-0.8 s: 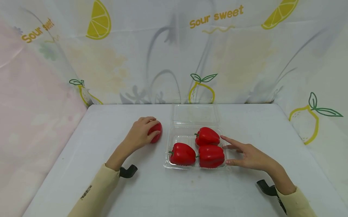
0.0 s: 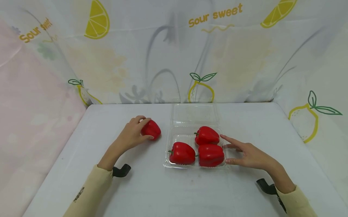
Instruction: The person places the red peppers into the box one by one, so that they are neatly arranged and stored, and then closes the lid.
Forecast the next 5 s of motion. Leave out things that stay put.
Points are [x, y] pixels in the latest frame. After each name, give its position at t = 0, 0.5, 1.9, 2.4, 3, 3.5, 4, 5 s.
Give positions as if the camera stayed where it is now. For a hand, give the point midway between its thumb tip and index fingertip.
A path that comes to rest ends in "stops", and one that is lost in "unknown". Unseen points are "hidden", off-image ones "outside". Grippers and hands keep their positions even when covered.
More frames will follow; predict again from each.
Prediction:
red bell pepper: [151, 130] [150, 130] [152, 124] [161, 122] [175, 126] [181, 129] [184, 132] [184, 134]
left hand: [148, 129] [145, 130] [146, 125] [156, 124] [170, 127] [176, 130] [179, 132] [178, 137]

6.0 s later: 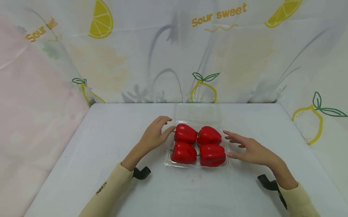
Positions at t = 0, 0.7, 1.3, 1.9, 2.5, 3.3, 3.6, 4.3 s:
clear plastic clamshell box lid: [198, 113] [198, 113] [197, 111] [197, 99] [200, 111] [200, 138] [199, 142] [198, 143]
left hand: [170, 125] [168, 115] [168, 115] [167, 113] [166, 121] [166, 135] [166, 142] [166, 155]
right hand: [223, 144] [223, 116] [221, 113] [220, 110] [224, 120] [227, 136] [226, 139] [227, 151]

